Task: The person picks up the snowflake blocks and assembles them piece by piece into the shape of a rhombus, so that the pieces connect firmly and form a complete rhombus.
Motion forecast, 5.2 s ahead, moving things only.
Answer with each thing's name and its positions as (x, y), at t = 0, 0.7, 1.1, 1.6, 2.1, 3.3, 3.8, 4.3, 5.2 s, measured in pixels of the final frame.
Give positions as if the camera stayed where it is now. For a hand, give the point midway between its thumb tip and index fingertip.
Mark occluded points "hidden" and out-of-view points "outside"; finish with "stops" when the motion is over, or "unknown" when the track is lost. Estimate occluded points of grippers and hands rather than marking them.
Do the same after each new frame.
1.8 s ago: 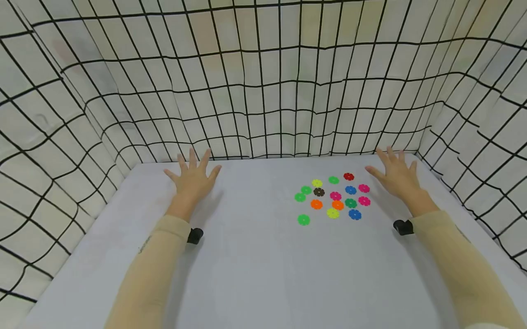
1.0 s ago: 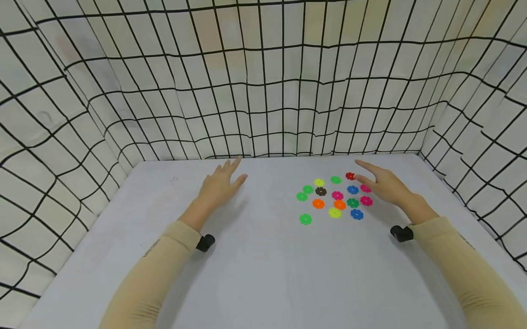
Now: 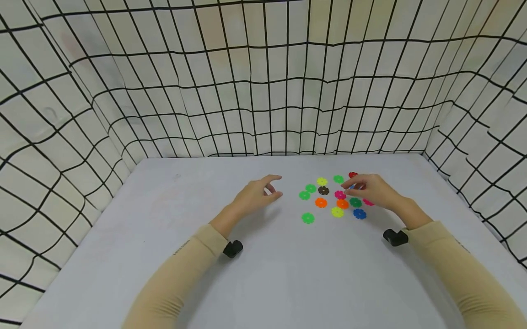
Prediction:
light green snowflake block: (308, 218) (308, 218) (308, 218) (309, 218) (310, 219) (291, 198) (278, 187) (283, 190) (286, 196)
yellow snowflake block: (338, 212) (338, 212) (338, 212) (336, 212) (335, 211) (335, 204) (320, 184) (302, 186) (296, 194)
left hand: (272, 185) (291, 203) (293, 211) (297, 217) (297, 218) (282, 198) (270, 187) (275, 190) (277, 195)
right hand: (333, 191) (328, 202) (326, 207) (326, 211) (325, 210) (324, 201) (311, 183) (295, 184) (288, 194)

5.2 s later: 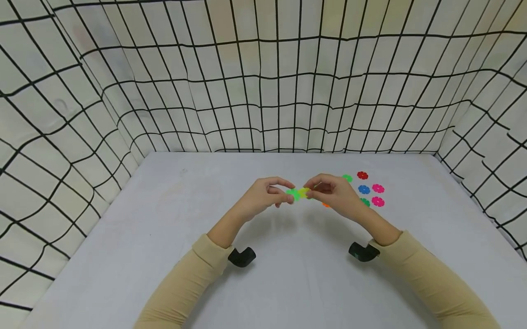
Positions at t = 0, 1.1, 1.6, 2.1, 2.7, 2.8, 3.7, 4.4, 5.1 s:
light green snowflake block: (293, 195) (295, 200) (294, 195) (289, 193) (289, 191) (290, 190) (287, 182) stops
yellow snowflake block: (303, 193) (303, 196) (306, 193) (299, 189) (299, 188) (300, 188) (297, 180) stops
orange snowflake block: (326, 205) (326, 205) (326, 205) (326, 205) (327, 202) (327, 202) (322, 191) (310, 176) (308, 176)
left hand: (284, 193) (287, 197) (286, 193) (281, 190) (281, 189) (281, 188) (277, 180) stops
right hand: (296, 192) (298, 198) (304, 191) (312, 196) (317, 201) (317, 201) (313, 189) (302, 173) (299, 174)

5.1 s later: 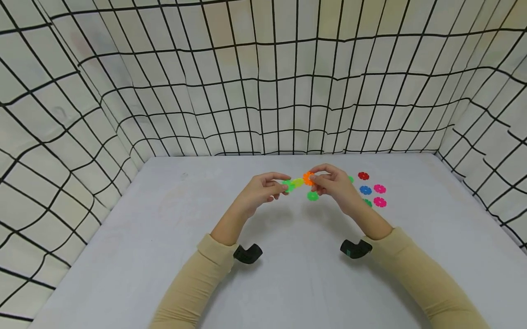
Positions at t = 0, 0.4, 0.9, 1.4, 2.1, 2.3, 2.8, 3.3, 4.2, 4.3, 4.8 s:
light green snowflake block: (288, 186) (286, 189) (286, 189) (294, 195) (288, 191) (288, 191) (286, 187) (279, 188) (273, 187) stops
yellow snowflake block: (298, 183) (294, 183) (293, 184) (295, 185) (295, 182) (294, 182) (293, 181) (289, 182) (282, 180) stops
orange snowflake block: (309, 178) (302, 180) (301, 181) (298, 176) (303, 177) (303, 177) (301, 177) (294, 179) (288, 176) stops
right hand: (300, 176) (295, 176) (293, 178) (293, 174) (296, 174) (296, 175) (294, 174) (287, 174) (300, 191) (301, 194) (302, 195)

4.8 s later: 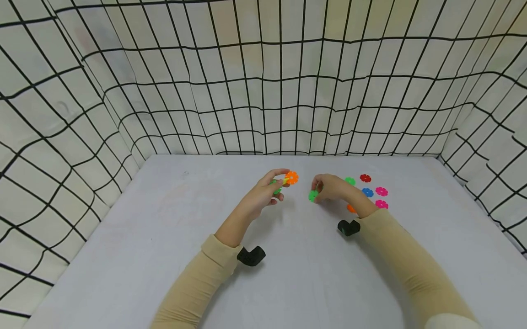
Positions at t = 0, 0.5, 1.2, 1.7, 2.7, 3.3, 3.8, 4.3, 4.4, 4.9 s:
yellow snowflake block: (285, 182) (286, 182) (290, 186) (290, 188) (288, 187) (289, 188) (291, 191) (288, 190) (288, 190) (284, 187)
orange snowflake block: (291, 177) (292, 179) (297, 184) (298, 185) (298, 188) (299, 189) (300, 192) (298, 191) (298, 191) (294, 188)
light green snowflake block: (314, 196) (313, 187) (313, 180) (311, 182) (309, 187) (309, 189) (310, 192) (307, 191) (308, 190) (305, 187)
left hand: (276, 175) (277, 177) (282, 181) (283, 181) (288, 188) (290, 190) (292, 193) (290, 192) (289, 191) (286, 188)
right hand: (304, 196) (303, 185) (306, 178) (302, 181) (301, 186) (301, 191) (301, 194) (299, 192) (300, 191) (305, 186)

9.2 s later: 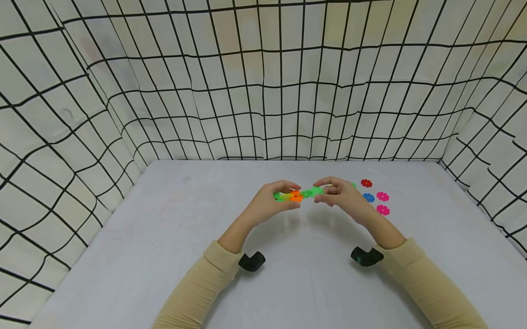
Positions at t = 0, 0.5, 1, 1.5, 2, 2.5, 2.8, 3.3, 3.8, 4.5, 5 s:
light green snowflake block: (279, 196) (279, 198) (280, 199) (279, 201) (278, 214) (277, 213) (276, 214) (276, 214) (275, 212) (277, 214) hidden
yellow snowflake block: (287, 197) (287, 198) (288, 199) (286, 201) (284, 208) (283, 207) (283, 207) (282, 208) (282, 207) (283, 209) (285, 211)
light green snowflake block: (317, 191) (317, 191) (317, 193) (313, 191) (306, 188) (305, 188) (305, 188) (305, 188) (305, 188) (306, 191) (305, 193)
dark brown snowflake block: (335, 200) (335, 200) (335, 200) (335, 200) (335, 200) (335, 200) (333, 197) (333, 196) (335, 197) (322, 182) (312, 181)
right hand: (304, 191) (305, 190) (305, 192) (300, 190) (299, 186) (317, 191) (324, 195) (323, 197) (324, 196) (312, 180) (304, 178)

